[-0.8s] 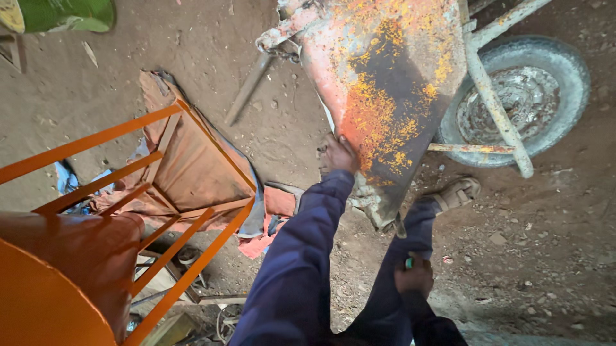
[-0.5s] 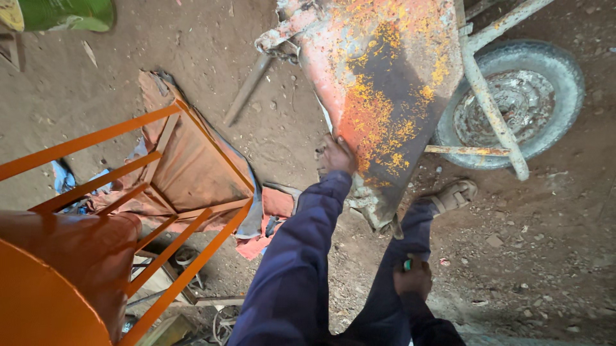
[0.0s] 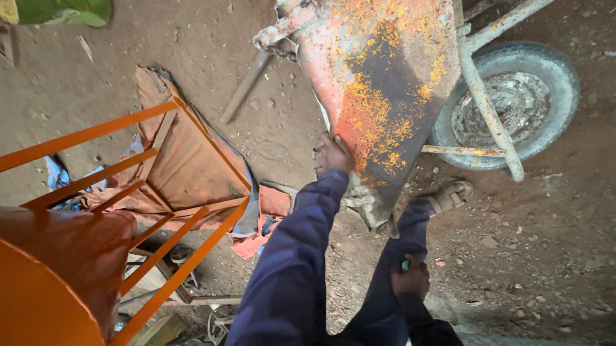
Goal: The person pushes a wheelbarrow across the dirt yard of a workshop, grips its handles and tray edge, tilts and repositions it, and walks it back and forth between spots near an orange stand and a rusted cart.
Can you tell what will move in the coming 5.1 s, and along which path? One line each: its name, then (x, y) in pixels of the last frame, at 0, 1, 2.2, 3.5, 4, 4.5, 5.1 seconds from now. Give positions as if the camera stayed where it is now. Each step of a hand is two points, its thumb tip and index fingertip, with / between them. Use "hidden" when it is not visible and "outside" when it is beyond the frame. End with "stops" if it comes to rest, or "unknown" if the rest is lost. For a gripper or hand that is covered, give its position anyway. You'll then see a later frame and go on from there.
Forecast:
rusty orange and yellow wheelbarrow: (400, 82) (404, 64) (410, 62) (418, 9) (412, 14) outside outside
small green object: (405, 264) (415, 264) (436, 259) (374, 116) (372, 115) (362, 115) (352, 88)
left hand: (339, 135)/(332, 137) (356, 135)/(349, 134) (368, 137)/(359, 138) unknown
right hand: (396, 262)/(407, 254) (405, 262)/(414, 249) (425, 254)/(438, 241) (360, 117)/(393, 94) (358, 116)/(388, 91) (348, 114)/(382, 94) (340, 70)/(370, 78)

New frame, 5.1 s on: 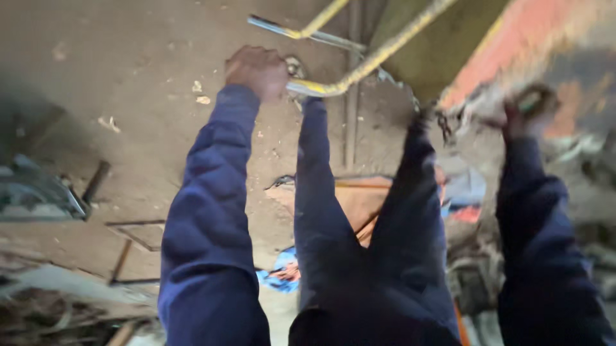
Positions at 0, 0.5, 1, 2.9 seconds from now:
rusty orange and yellow wheelbarrow: (491, 53) (468, 72) (450, 75) (429, 73)
small green object: (527, 101) (497, 102) (491, 99) hidden
left hand: (277, 85)/(273, 77) (263, 86)/(260, 75) (257, 82)/(255, 70) (260, 76)/(258, 66)
right hand: (501, 97)/(533, 81) (493, 93)/(510, 92) (485, 93)/(509, 92) (478, 84)/(499, 92)

